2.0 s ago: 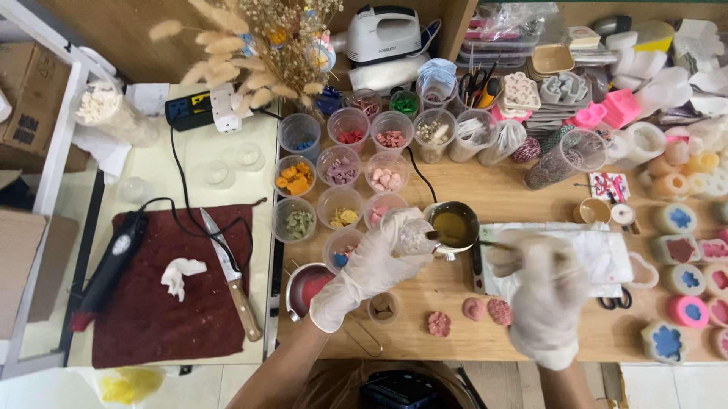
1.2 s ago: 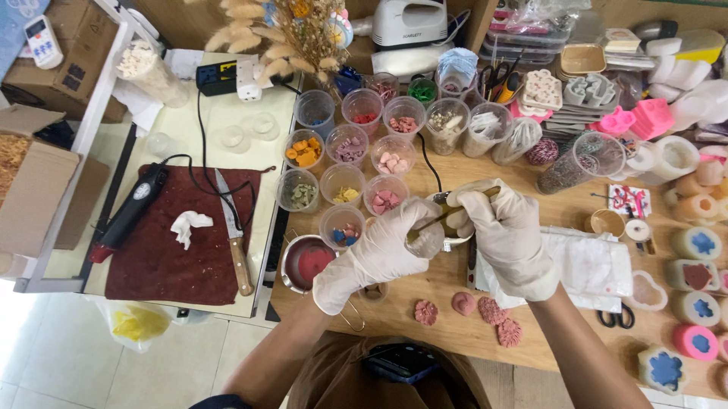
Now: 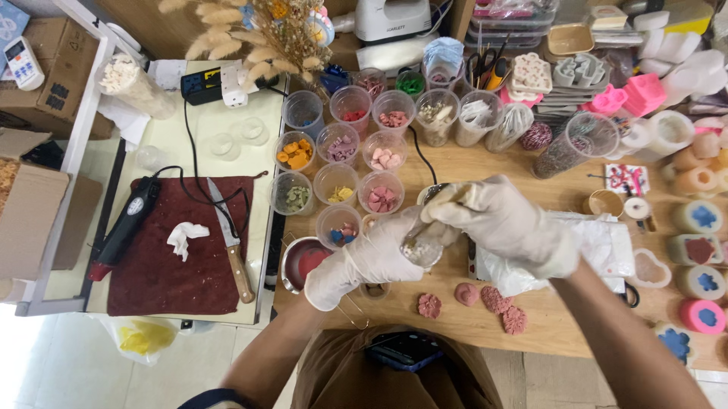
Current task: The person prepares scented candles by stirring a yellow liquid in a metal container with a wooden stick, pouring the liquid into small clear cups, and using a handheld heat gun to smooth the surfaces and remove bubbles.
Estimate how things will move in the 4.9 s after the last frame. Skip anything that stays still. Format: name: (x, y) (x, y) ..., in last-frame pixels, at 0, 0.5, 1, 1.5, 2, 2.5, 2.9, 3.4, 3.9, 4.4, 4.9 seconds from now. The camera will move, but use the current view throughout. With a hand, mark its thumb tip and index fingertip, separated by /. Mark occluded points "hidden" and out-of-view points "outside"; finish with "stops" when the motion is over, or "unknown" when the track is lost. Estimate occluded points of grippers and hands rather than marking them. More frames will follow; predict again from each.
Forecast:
small clear cup: (422, 248) (423, 241) (423, 242) (423, 241) (441, 217) (449, 197) (418, 193) (426, 196) (441, 196) (416, 188) (410, 191)
thin gold stirring spoon: (446, 212) (448, 227) (454, 221) (446, 229) (479, 194) (480, 202) (480, 213) (505, 200) (474, 219) (493, 217) (477, 216)
left hand: (429, 267)/(438, 222) (418, 253)/(422, 239) (436, 244)/(442, 226) (421, 252)/(446, 228) (435, 226)/(453, 200) (447, 199)/(458, 174) (410, 206)/(419, 182) (422, 198)/(436, 176) (439, 206)/(450, 174) (422, 201)/(419, 166) (420, 213)/(422, 173)
right hand: (435, 214)/(427, 217) (444, 233)/(440, 220) (452, 220)/(446, 217) (441, 239)/(439, 230) (482, 183)/(471, 192) (493, 193)/(479, 197) (462, 216)/(459, 211) (515, 199)/(506, 198) (481, 218)/(472, 212) (499, 220)/(489, 217) (468, 212)/(465, 214)

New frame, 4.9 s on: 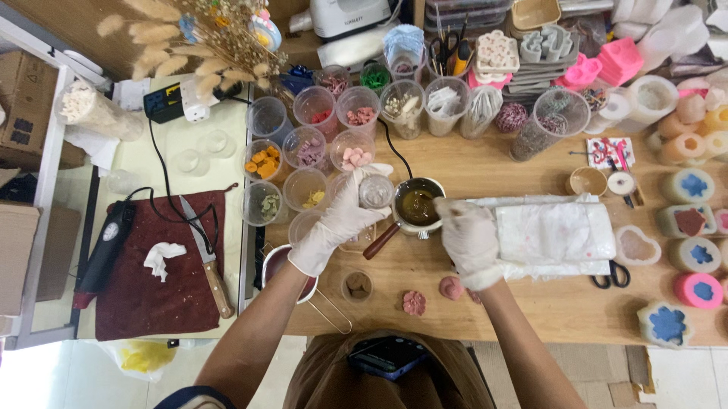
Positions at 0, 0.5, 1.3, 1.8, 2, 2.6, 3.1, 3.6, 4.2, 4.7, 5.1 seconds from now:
small clear cup: (375, 191) (396, 191) (393, 202) (393, 232) (401, 233) (409, 249) (405, 237) (405, 238) (407, 217) (363, 216) (176, 291)
thin gold stirring spoon: (448, 208) (430, 199) (436, 196) (424, 223) (438, 219) (431, 216) (434, 224) (442, 215) (454, 215) (450, 206) (438, 202)
left hand: (389, 212)/(386, 172) (414, 205)/(390, 170) (415, 229)/(400, 185) (383, 264)/(415, 223) (399, 263)/(424, 224) (410, 262)/(435, 220) (406, 246)/(425, 219) (398, 244)/(412, 218) (408, 233)/(415, 197) (370, 239)/(364, 203) (207, 291)/(187, 293)
right hand: (438, 205)/(437, 207) (438, 197)/(432, 191) (438, 199)/(430, 196) (429, 227)/(423, 224) (438, 220)/(432, 223) (424, 226)/(422, 224) (428, 230)/(423, 225) (443, 206)/(429, 216) (457, 209)/(445, 207) (456, 205)/(448, 209) (431, 212)/(433, 210)

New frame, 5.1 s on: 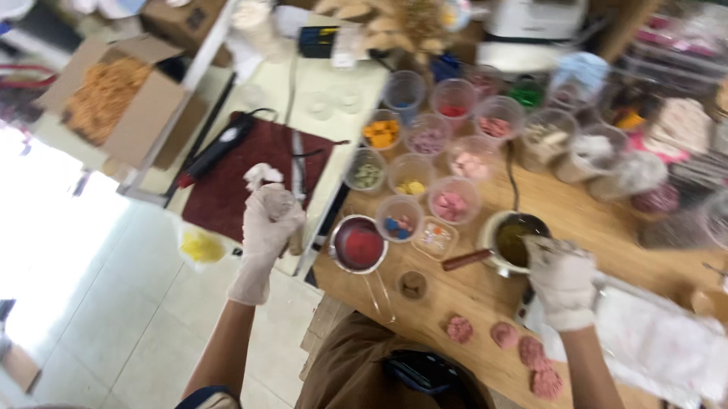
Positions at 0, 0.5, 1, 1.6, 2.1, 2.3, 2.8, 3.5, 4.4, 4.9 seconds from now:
small clear cup: (250, 95) (250, 95) (253, 97) (348, 137) (474, 190) (497, 218) (514, 233) (500, 237) (489, 239) (498, 234)
thin gold stirring spoon: (548, 245) (535, 253) (544, 256) (554, 250) (591, 256) (621, 273) (579, 248) (572, 240) (548, 245) (566, 248)
left hand: (304, 216)/(288, 209) (280, 181)/(228, 151) (257, 85)/(242, 89) (219, 53)/(221, 46) (491, 210)/(488, 162) (521, 254)/(534, 207) (531, 243)/(549, 205) (512, 243)/(536, 209) (498, 273)/(518, 222) (521, 259)/(533, 212)
right hand: (536, 251)/(537, 251) (539, 256)/(536, 248) (548, 258)/(547, 256) (540, 239)/(538, 239) (606, 256)/(587, 250) (646, 276)/(624, 268) (589, 242)/(572, 236) (582, 230)/(568, 227) (554, 234)/(547, 226) (570, 241)/(558, 234)

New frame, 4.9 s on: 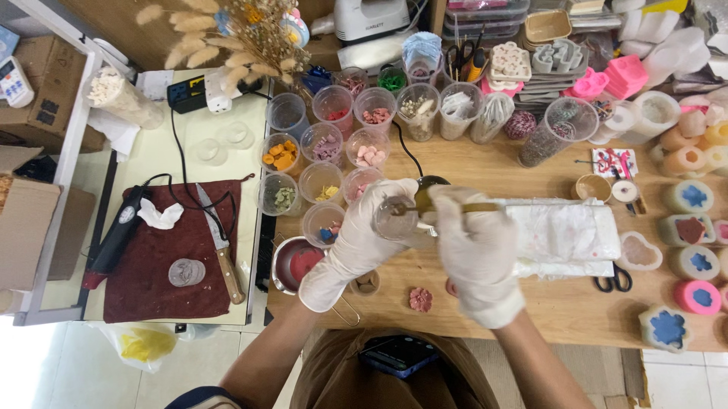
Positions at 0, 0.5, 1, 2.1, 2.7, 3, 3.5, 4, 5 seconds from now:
small clear cup: (396, 218) (386, 223) (402, 222) (270, 285) (169, 291) (155, 292) (155, 292) (147, 290) (129, 286)
thin gold stirring spoon: (446, 208) (427, 204) (435, 207) (460, 208) (473, 205) (434, 194) stops
black heat gun: (116, 233) (116, 233) (116, 233) (116, 233) (116, 233) (109, 275) (94, 252) outside (138, 260)
left hand: (420, 232)/(407, 188) (413, 254)/(403, 201) (417, 249)/(417, 205) (296, 281)/(260, 259) (190, 291)/(143, 266) (130, 273)/(97, 256) (109, 235)/(103, 225) outside (120, 319)/(96, 244)
right hand: (443, 201)/(432, 199) (424, 199)/(412, 201) (429, 207)/(417, 212) (471, 211)/(491, 198) (414, 236)/(421, 223) (332, 286)/(331, 262) (216, 338)/(229, 329) (137, 304)/(150, 269) (110, 285)/(117, 260)

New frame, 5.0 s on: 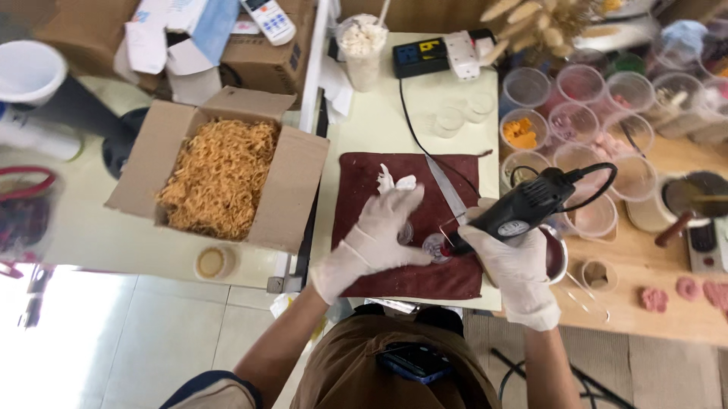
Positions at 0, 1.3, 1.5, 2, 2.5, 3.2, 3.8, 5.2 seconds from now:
small clear cup: (403, 232) (360, 209) (366, 210) stops
black heat gun: (514, 212) (458, 184) (459, 179) (461, 173) (460, 170) (446, 173) stops
crumpled white tissue: (394, 182) (350, 171) (342, 178) (345, 179) (345, 174) (357, 177) stops
left hand: (428, 263)/(419, 183) (363, 215)/(344, 171) (341, 210)/(329, 178) (332, 196)/(328, 187) (331, 173)/(323, 176) (350, 189)/(351, 176) (349, 189)/(351, 178) (350, 188)/(345, 168)
right hand: (467, 229)/(480, 206) (414, 200)/(430, 171) (413, 196)/(427, 169) (418, 187)/(435, 162) (422, 183)/(436, 163) (411, 184)/(425, 164) stops

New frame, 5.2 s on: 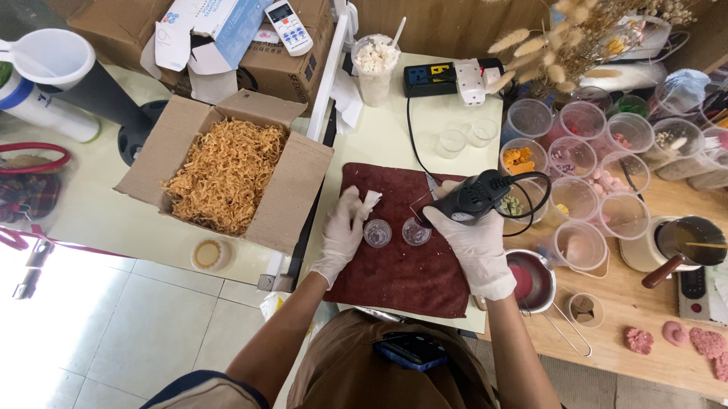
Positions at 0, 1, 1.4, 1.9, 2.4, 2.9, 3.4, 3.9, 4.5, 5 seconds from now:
small clear cup: (378, 233) (378, 233) (378, 233) (377, 231) (389, 217) stops
black heat gun: (469, 200) (483, 201) (469, 207) (474, 204) (436, 192) (431, 188) (427, 183) (428, 184) (424, 187) (428, 181)
left hand: (361, 212)/(356, 193) (398, 274)/(398, 271) (395, 281)/(387, 270) (385, 247)/(357, 194) (397, 234)/(384, 191) (397, 237)/(379, 204) stops
right hand: (429, 212)/(445, 189) (444, 212)/(459, 193) (431, 218)/(446, 195) (434, 217)/(447, 194) (399, 209)/(411, 183) (395, 204)/(408, 179) (391, 200)/(403, 178) (397, 204)/(410, 178) (394, 209)/(405, 182) (394, 197)/(406, 176)

